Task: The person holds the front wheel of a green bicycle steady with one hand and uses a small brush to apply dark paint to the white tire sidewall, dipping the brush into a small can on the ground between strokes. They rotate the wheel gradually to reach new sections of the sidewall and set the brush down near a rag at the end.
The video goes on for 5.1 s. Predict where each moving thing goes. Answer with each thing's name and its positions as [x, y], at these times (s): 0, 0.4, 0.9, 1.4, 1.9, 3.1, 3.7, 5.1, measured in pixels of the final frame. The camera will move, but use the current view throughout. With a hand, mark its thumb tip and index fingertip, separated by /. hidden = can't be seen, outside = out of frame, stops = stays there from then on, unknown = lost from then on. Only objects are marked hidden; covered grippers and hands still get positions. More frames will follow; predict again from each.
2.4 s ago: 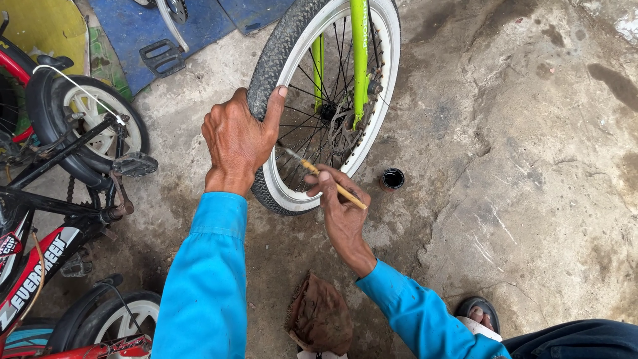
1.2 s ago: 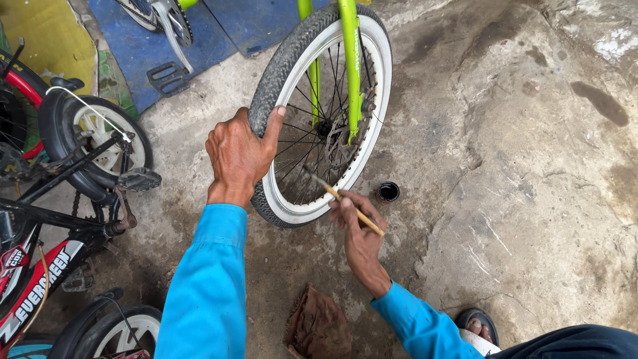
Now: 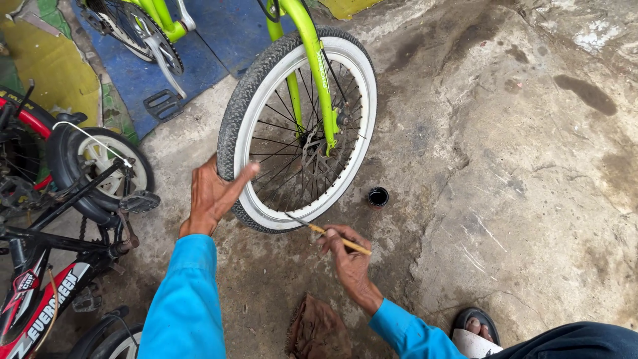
small wooden-handled paintbrush: [330, 234] [378, 193] [349, 111] [333, 110] [340, 110] [401, 173] [397, 185] [395, 184]
left hand: [259, 166]/[241, 157] [268, 219]/[251, 199] [271, 224]/[256, 198] [266, 226]/[259, 203] [261, 153]/[244, 160] [253, 136]/[239, 151] stops
right hand: [328, 223]/[319, 220] [379, 163]/[364, 187] [335, 113]/[344, 104] [321, 110]/[334, 110] [329, 111]/[340, 109] [389, 175]/[396, 179] [388, 191]/[388, 188] [384, 189]/[385, 186]

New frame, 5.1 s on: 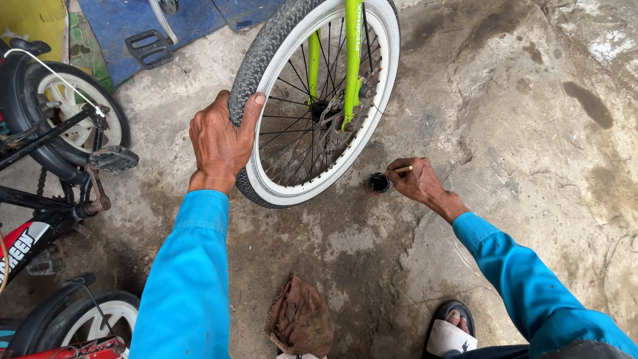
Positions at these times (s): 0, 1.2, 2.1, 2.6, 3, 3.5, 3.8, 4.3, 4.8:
small wooden-handled paintbrush: [399, 171] [362, 178] [312, 190] [315, 187] [315, 188] [310, 189] [314, 183] [323, 175] [320, 184]
right hand: [387, 174]/[387, 171] [362, 175]/[355, 171] [305, 190]/[301, 182] [310, 187]/[304, 181] [309, 188]/[305, 182] [301, 188]/[298, 181] [308, 181]/[304, 176] [316, 176]/[314, 169] [315, 180]/[313, 172]

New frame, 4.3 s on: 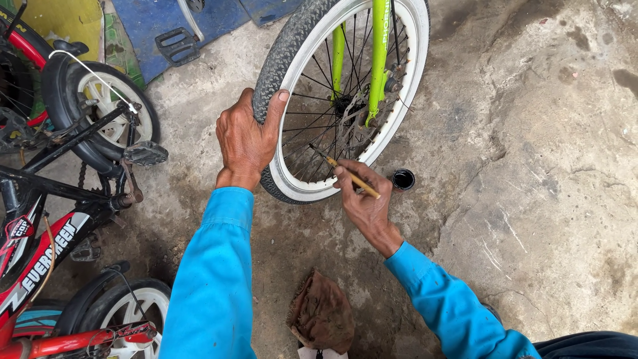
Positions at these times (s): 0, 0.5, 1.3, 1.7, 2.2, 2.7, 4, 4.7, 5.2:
small wooden-handled paintbrush: [345, 171] [342, 179] [356, 167] [350, 170] [344, 180] [348, 173] [348, 193] [335, 194] [336, 203]
left hand: [285, 95]/[263, 110] [288, 95]/[266, 104] [297, 94]/[272, 106] [299, 95]/[274, 96] [298, 97]/[274, 101] [291, 97]/[266, 111] [286, 97]/[260, 109] [286, 97]/[254, 96] [285, 97]/[260, 104]
right hand: [338, 172]/[336, 164] [337, 175]/[335, 167] [347, 164]/[354, 153] [343, 166]/[349, 155] [339, 178]/[344, 167] [340, 174]/[344, 162] [345, 199]/[345, 186] [331, 203]/[330, 188] [334, 204]/[332, 193]

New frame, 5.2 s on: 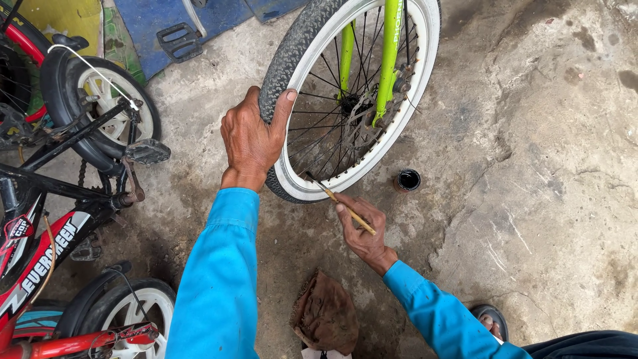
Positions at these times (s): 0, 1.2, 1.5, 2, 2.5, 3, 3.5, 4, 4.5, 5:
small wooden-handled paintbrush: [341, 203] [340, 200] [345, 198] [340, 197] [338, 195] [341, 194] [354, 193] [361, 182] stops
right hand: [339, 205]/[337, 193] [336, 198]/[331, 190] [340, 197]/[335, 190] [332, 193]/[329, 186] [331, 192]/[329, 187] [336, 190]/[334, 184] [346, 188]/[344, 181] [354, 184]/[358, 171] stops

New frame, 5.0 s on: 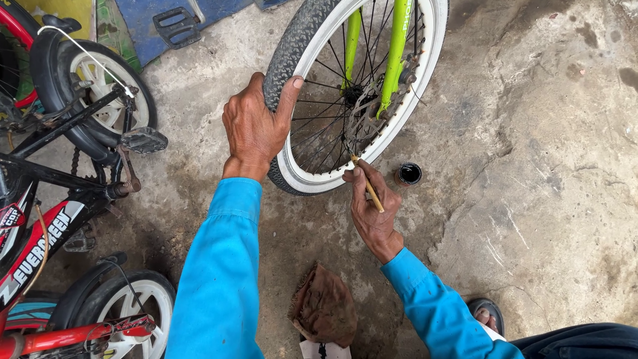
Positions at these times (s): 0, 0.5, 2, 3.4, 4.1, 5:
small wooden-handled paintbrush: [364, 177] [348, 195] [343, 193] [346, 192] [348, 180] [351, 188]
right hand: [357, 172]/[358, 161] [341, 190]/[339, 178] [335, 191]/[331, 184] [338, 190]/[334, 183] [342, 179]/[338, 171] [347, 188]/[345, 178]

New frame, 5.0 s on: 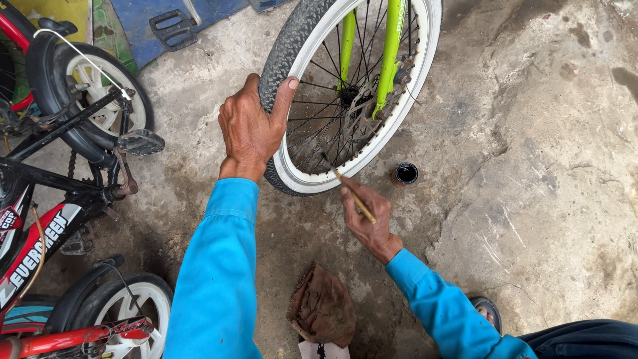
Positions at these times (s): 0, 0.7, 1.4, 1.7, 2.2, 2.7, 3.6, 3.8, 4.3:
small wooden-handled paintbrush: [348, 188] [344, 197] [345, 192] [346, 191] [361, 174] [360, 178] [360, 187] [360, 185] [344, 179]
right hand: [344, 189]/[342, 179] [340, 198]/[336, 190] [339, 194]/[335, 185] [341, 191]/[338, 183] [357, 174]/[355, 166] [354, 181]/[353, 169] [351, 189]/[353, 169] [345, 189]/[348, 161] [329, 175]/[342, 143]

